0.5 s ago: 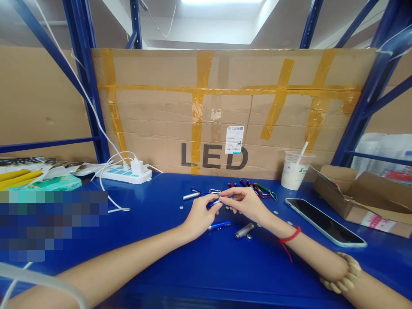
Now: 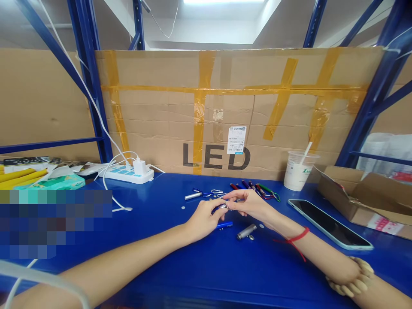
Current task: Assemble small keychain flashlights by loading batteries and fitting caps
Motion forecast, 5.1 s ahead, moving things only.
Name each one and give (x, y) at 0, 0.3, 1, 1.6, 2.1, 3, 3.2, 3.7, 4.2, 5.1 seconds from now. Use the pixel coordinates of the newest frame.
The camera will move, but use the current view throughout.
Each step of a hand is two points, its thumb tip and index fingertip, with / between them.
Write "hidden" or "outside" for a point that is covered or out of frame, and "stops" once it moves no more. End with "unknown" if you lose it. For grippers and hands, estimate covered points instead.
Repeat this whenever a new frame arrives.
small blue flashlight with silver end: (220, 208) (217, 202) (219, 203) (218, 203) (217, 204) (216, 200) (217, 198) (217, 200) (219, 203) (220, 207)
left hand: (227, 207)/(228, 218) (226, 201)/(227, 201) (228, 205)/(232, 210) (227, 201)/(229, 201) (226, 202)/(224, 203) (222, 199)/(224, 197) (222, 198)/(225, 197) (224, 199)/(227, 199) (225, 202)/(229, 203) (224, 207)/(227, 213)

